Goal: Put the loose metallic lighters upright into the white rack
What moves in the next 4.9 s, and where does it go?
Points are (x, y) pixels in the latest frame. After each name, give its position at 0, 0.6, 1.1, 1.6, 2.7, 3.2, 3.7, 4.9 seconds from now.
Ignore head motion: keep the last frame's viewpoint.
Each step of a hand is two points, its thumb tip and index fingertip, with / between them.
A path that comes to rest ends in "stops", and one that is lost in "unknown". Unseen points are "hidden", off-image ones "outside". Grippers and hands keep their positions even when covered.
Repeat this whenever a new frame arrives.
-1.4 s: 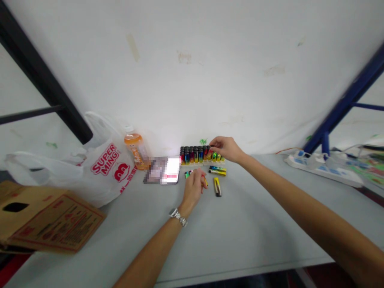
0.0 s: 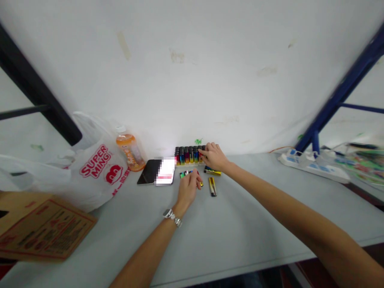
yellow-gold lighter: (214, 172) (213, 172) (206, 175) (196, 174) (195, 178) (195, 180) (196, 180) (203, 185)
left hand: (196, 170)/(202, 182) (199, 170)/(201, 181) (202, 171)/(201, 172) (202, 170)/(199, 176) (200, 174)/(198, 184) (203, 173)/(197, 185) (201, 175)/(198, 185) (197, 171)/(207, 187)
right hand: (202, 156)/(199, 151) (213, 174)/(215, 174) (201, 176)/(203, 180) (207, 180)/(207, 184) (207, 181)/(205, 185) (205, 181)/(206, 185) (206, 181)/(206, 185) (203, 186)/(203, 182)

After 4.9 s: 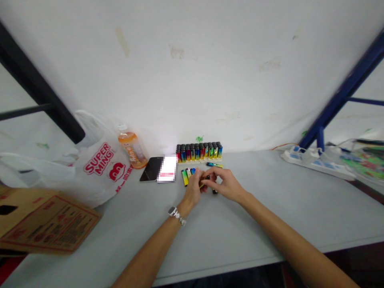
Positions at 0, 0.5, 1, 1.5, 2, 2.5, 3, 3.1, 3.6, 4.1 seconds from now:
yellow-gold lighter: (203, 182) (207, 152) stops
blue and gold lighter: (214, 166) (214, 166) (214, 166) (213, 165) (212, 165) (211, 162) (200, 170) (199, 172) (195, 173) (196, 178)
left hand: (198, 168)/(208, 184) (199, 167)/(201, 173) (196, 167)/(201, 175) (198, 168)/(202, 178) (202, 169)/(202, 179) (201, 169)/(200, 179) (208, 174)/(205, 170) (208, 174)/(206, 171) (203, 170)/(200, 179) (205, 172)/(198, 185)
right hand: (203, 182)/(204, 179) (206, 146)/(210, 147) (204, 149)/(207, 149) (209, 159)/(209, 144) (218, 164)/(216, 160) (210, 166)/(212, 165) (197, 176)/(195, 178) (198, 179)/(197, 182) (207, 175)/(205, 176) (206, 177)/(203, 178)

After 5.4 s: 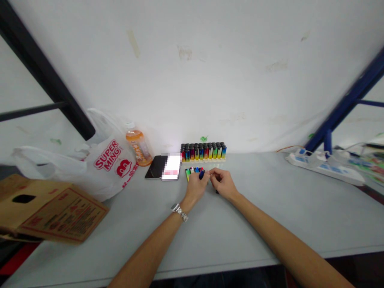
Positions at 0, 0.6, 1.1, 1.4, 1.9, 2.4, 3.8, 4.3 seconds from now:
blue and gold lighter: (202, 175) (212, 176) (215, 167) (226, 156) (226, 152) stops
yellow-gold lighter: (217, 190) (217, 190) (217, 190) (217, 190) (217, 190) (217, 190) (215, 177) (209, 174)
left hand: (208, 171)/(205, 182) (209, 169)/(206, 185) (204, 165)/(208, 169) (207, 167)/(209, 170) (206, 167)/(211, 172) (206, 167)/(212, 174) (208, 178)/(212, 170) (211, 172)/(211, 170)
right hand: (210, 177)/(206, 178) (208, 177)/(205, 172) (219, 163)/(219, 160) (228, 155)/(228, 154) (226, 151)/(224, 150) (225, 164)/(225, 148) (210, 170)/(212, 180) (210, 169)/(212, 180)

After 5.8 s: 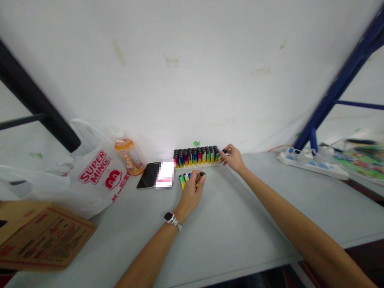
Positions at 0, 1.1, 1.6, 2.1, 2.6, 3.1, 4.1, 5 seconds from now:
left hand: (204, 177)/(204, 177) (206, 178)/(205, 178) (208, 178)/(207, 178) (207, 178)/(207, 178) (207, 178)/(207, 178) (207, 178)/(207, 178) (197, 173)/(200, 189) (190, 170)/(199, 188)
right hand: (218, 151)/(225, 152) (221, 151)/(218, 152) (221, 156)/(223, 154) (217, 154)/(216, 153) (218, 155)/(218, 153) (219, 154)/(218, 153) (202, 173)/(200, 173) (202, 177)/(204, 186)

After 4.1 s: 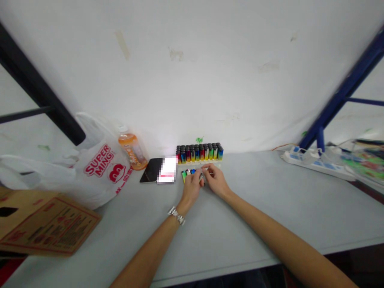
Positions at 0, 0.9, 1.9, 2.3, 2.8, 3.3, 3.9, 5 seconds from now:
yellow-gold lighter: (202, 177) (200, 179) (202, 179) (205, 181) (218, 154) stops
red and gold lighter: hidden hidden (198, 172) (198, 172) (198, 172) (198, 172) (198, 172) (210, 172)
blue and gold lighter: (193, 172) (193, 172) (193, 172) (193, 172) (193, 172) (193, 172) (193, 172) (207, 176)
left hand: (199, 169)/(202, 185) (192, 166)/(201, 184) (193, 166)/(205, 184) (198, 169)/(211, 184) (203, 168)/(210, 178) (203, 169)/(211, 183) (203, 169)/(211, 183) (205, 165)/(209, 166)
right hand: (204, 170)/(203, 169) (204, 173)/(206, 182) (202, 182)/(199, 177) (209, 178)/(209, 177) (221, 154)/(218, 153) (217, 153)/(213, 153) (217, 151)/(215, 152) (210, 172)/(214, 176)

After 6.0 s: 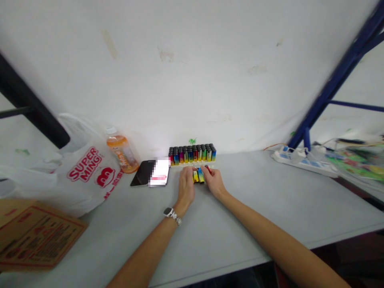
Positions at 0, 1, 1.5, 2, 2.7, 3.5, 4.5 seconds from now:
red and gold lighter: (207, 171) (208, 172) (206, 173) (206, 172) (203, 154) stops
right hand: (201, 167)/(204, 179) (202, 168)/(203, 179) (201, 169)/(202, 179) (199, 170)/(199, 170) (202, 152)/(201, 151) (205, 152)/(203, 151) (199, 168)/(204, 170)

